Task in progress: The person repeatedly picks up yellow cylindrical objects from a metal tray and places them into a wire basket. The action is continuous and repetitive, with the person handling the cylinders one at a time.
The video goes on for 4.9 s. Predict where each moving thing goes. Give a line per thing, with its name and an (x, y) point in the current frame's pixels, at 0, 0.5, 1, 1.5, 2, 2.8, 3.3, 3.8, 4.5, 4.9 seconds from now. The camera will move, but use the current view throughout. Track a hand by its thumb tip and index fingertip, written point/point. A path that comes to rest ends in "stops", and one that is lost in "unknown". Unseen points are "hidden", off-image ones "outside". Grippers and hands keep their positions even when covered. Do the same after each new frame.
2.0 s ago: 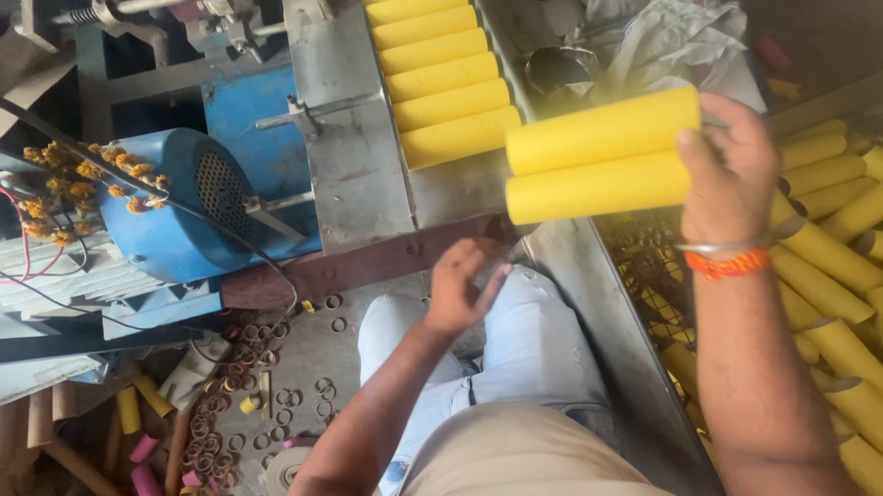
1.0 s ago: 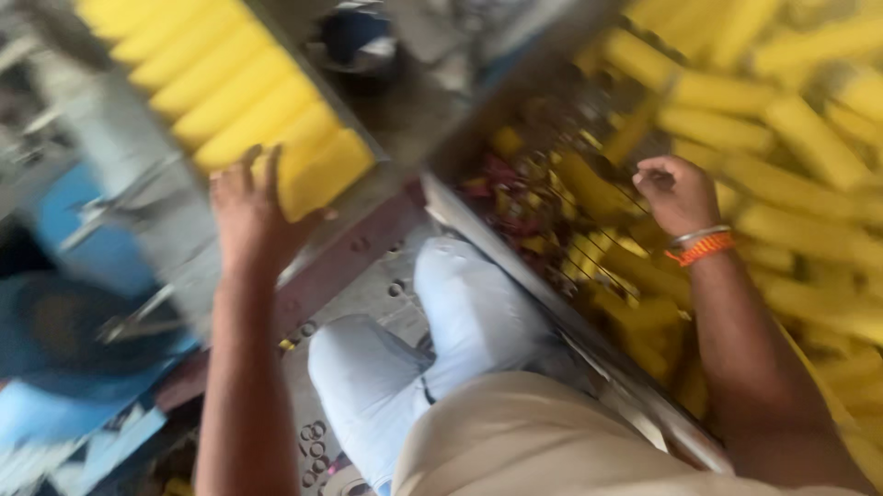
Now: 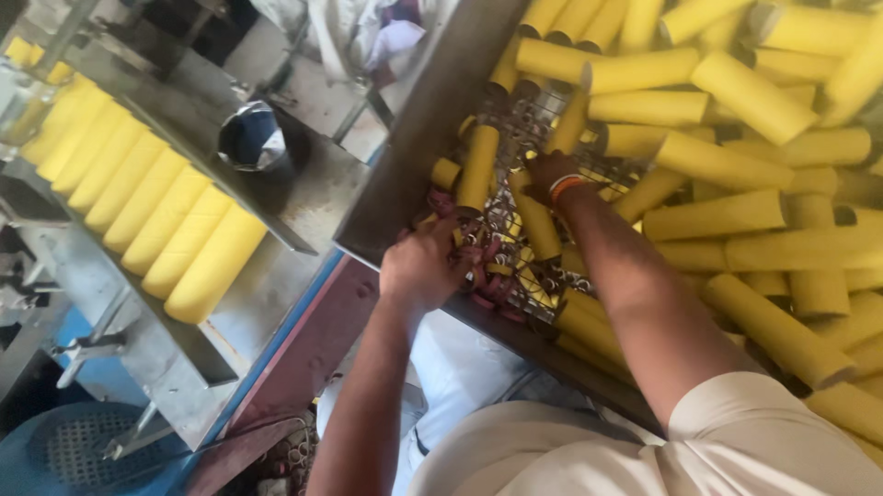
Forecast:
yellow tube: (535, 218) (554, 249) (554, 244) (522, 220) (215, 251) (155, 236) stops
yellow tube: hidden hidden hidden (578, 289) (311, 313) (240, 271) (165, 248) stops
pair of yellow tubes: hidden hidden hidden hidden hidden hidden hidden (522, 142) (566, 173) (278, 240)
left hand: (473, 259)/(454, 217) (482, 248)/(459, 223) (485, 245)/(466, 220) (515, 279)/(472, 177) (240, 267)/(192, 228) (284, 274)/(233, 234) (347, 242)/(313, 214) (450, 246)/(432, 218) (446, 235)/(422, 197) (208, 326)/(131, 282)
right hand: (523, 193)/(531, 169) (578, 240)/(570, 204) (572, 241)/(563, 208) (561, 224)/(544, 170) (356, 235)/(326, 127) (358, 221)/(357, 175) (528, 203)/(530, 185) (521, 179)/(523, 174) (611, 142)/(593, 146) (370, 146)/(350, 121)

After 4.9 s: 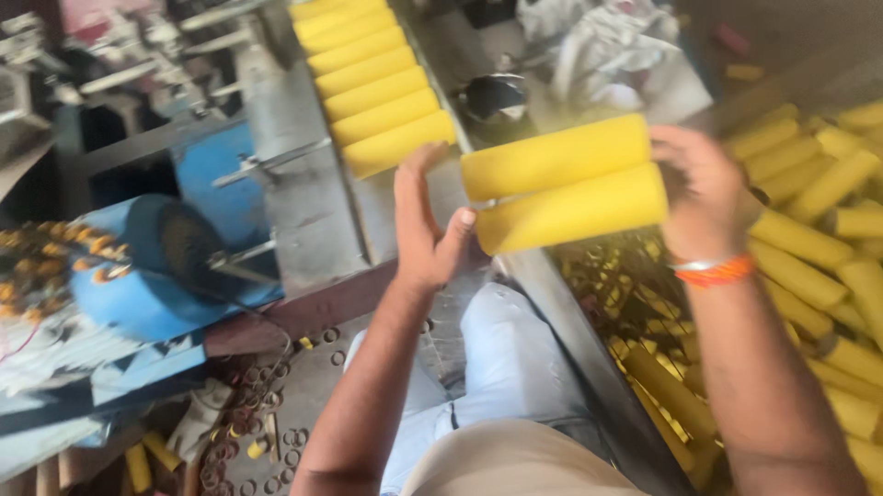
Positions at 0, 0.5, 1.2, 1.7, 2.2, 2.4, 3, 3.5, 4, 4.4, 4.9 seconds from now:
pair of yellow tubes: (563, 183) (445, 184) (391, 132) stops
pair of yellow tubes: hidden hidden (804, 378) (686, 350) (668, 217) (513, 177) (418, 198) (388, 147) stops
pair of yellow tubes: hidden hidden hidden hidden hidden hidden hidden (648, 296) (644, 299) (670, 272) (479, 195)
left hand: (476, 211)/(434, 147) (448, 238)/(428, 154) (603, 302)/(614, 258) (599, 301)/(605, 261) (627, 297)/(611, 188) (525, 251)/(487, 132) (474, 225)/(458, 158) (624, 291)/(627, 247) (628, 294)/(624, 252) (604, 288)/(596, 249) (432, 228)/(384, 159)
right hand: (647, 163)/(648, 138) (562, 185)/(555, 168) (797, 380)/(835, 368) (733, 330)/(733, 322) (742, 209)/(746, 177) (557, 154)/(556, 134) (656, 250)/(659, 242) (678, 291)/(709, 258) (589, 301)/(588, 285) (724, 245)/(728, 230) (532, 163)/(532, 129)

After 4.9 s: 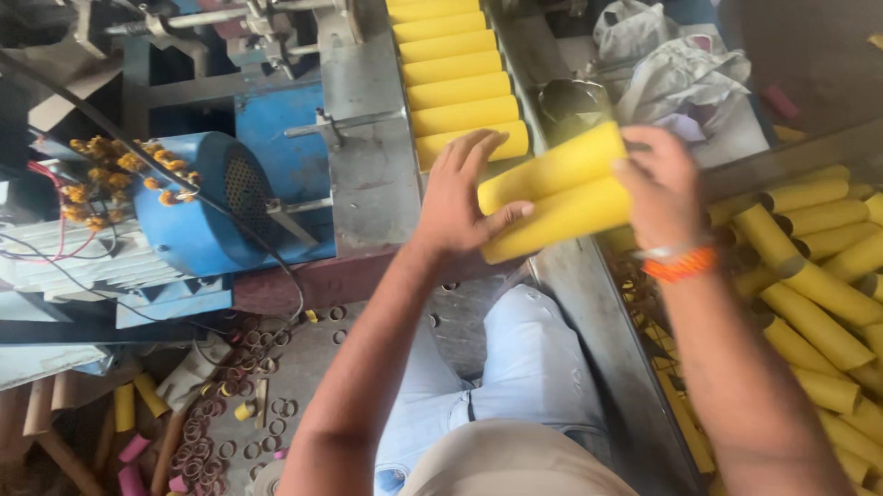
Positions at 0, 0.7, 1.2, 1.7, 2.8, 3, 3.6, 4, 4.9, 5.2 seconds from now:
pair of yellow tubes: (556, 193) (462, 182) (462, 127) stops
pair of yellow tubes: hidden hidden hidden (655, 438) (526, 192) (495, 175) (479, 167) (464, 146) stops
pair of yellow tubes: hidden hidden hidden hidden hidden hidden (664, 374) (633, 385) (723, 283) (669, 199)
left hand: (527, 209)/(498, 137) (564, 229)/(568, 161) (648, 307)/(653, 265) (664, 304)/(655, 269) (472, 236)/(436, 185) (494, 226)/(475, 137) (470, 214)/(460, 141) (630, 297)/(637, 248) (621, 324)/(619, 319) (552, 289)/(546, 284)
right hand: (618, 171)/(625, 140) (701, 311)/(748, 281) (597, 396)/(595, 375) (631, 398)/(617, 394) (586, 167)/(589, 137) (526, 154)/(533, 130) (697, 329)/(700, 328) (625, 346)/(639, 324) (796, 287)/(800, 279) (762, 189)/(790, 162)

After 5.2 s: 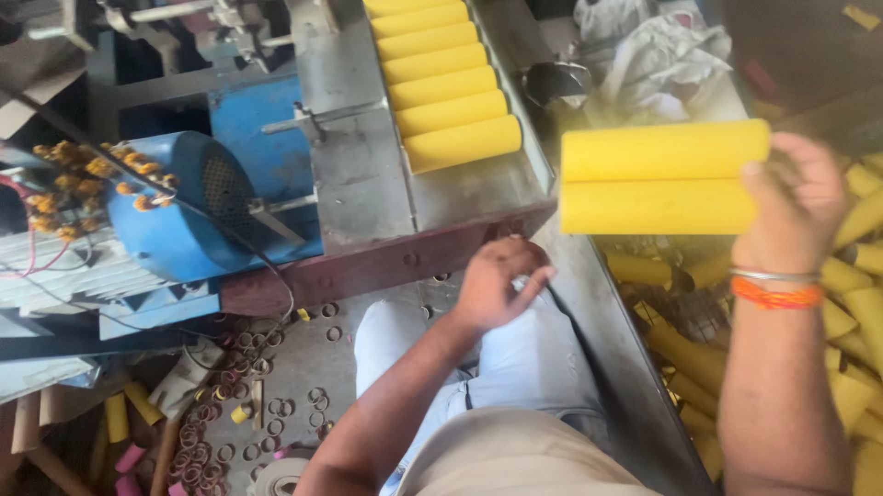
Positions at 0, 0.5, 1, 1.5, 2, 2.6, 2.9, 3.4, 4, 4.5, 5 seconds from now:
pair of yellow tubes: (662, 179) (532, 177) (475, 173) (448, 128) stops
pair of yellow tubes: hidden hidden hidden hidden hidden (688, 355) (724, 259) (550, 154) (475, 171) (440, 123) (440, 123)
left hand: (550, 272)/(543, 268) (457, 231)/(433, 200) (463, 223)/(451, 144) (626, 247)/(627, 198) (622, 258)/(613, 228) (620, 254)/(614, 235) (645, 267)/(643, 212) (497, 225)/(452, 168) (462, 228)/(463, 142) (627, 280)/(631, 243) (620, 267)/(617, 238)
right hand: (750, 167)/(778, 140) (595, 151)/(602, 126) (589, 161)/(594, 155) (628, 275)/(654, 263) (623, 309)/(629, 294) (689, 350)/(716, 333) (769, 278)/(808, 242) (614, 150)/(635, 102) (627, 191)/(628, 183) (647, 311)/(663, 306) (673, 265)/(703, 283)

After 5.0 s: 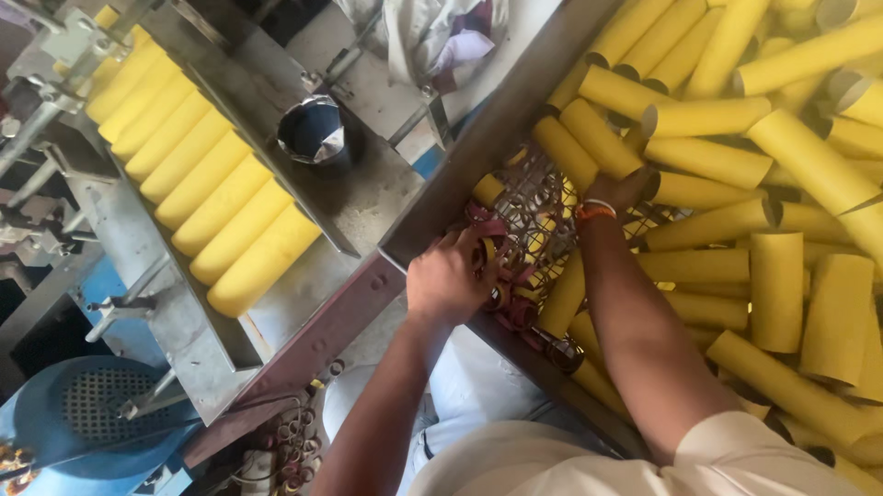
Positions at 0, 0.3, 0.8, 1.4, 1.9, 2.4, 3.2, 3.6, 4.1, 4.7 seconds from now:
pair of yellow tubes: (584, 146) (555, 180) (472, 198) (274, 262) (281, 250) (224, 241) stops
pair of yellow tubes: hidden hidden hidden hidden hidden (525, 279) (514, 287) (507, 278) (217, 332) (255, 290)
left hand: (496, 262)/(480, 230) (492, 256)/(481, 238) (461, 345)/(457, 313) (320, 322)/(209, 280) (322, 290)/(254, 224) (497, 280)/(481, 230) (491, 280)/(477, 242) (467, 309)/(446, 255) (199, 352)/(142, 340) (315, 313)/(250, 246)
right hand: (600, 161)/(639, 162) (594, 171)/(613, 152) (564, 163)/(585, 113) (313, 198)/(297, 172) (456, 173)/(454, 157) (573, 264)/(576, 239) (525, 233)/(513, 207) (619, 184)/(614, 162) (321, 196)/(300, 165) (422, 190)/(424, 178)

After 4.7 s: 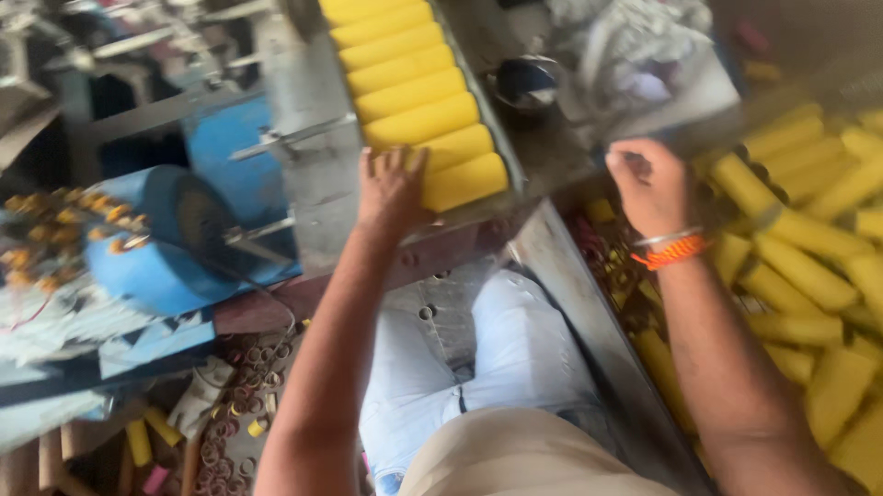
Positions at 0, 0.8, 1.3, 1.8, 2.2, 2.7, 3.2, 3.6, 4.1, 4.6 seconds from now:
pair of yellow tubes: (448, 168) (405, 120) stops
pair of yellow tubes: hidden (674, 356) (666, 372) (666, 168) (524, 162) (446, 170) (409, 141) stops
left hand: (439, 226)/(423, 142) (624, 270)/(613, 234) (617, 268)/(606, 233) (549, 269)/(545, 251) (445, 260)/(419, 239) (442, 215)/(425, 125) (552, 221)/(559, 163) (607, 260)/(613, 221) (612, 260)/(613, 223) (616, 261)/(610, 237)
right hand: (610, 158)/(613, 151) (608, 297)/(615, 295) (645, 336)/(619, 336) (764, 163)/(760, 137) (611, 140)/(610, 138) (489, 135)/(502, 128) (658, 277)/(662, 271) (639, 285)/(648, 263) (593, 297)/(577, 282) (590, 290)/(580, 278)

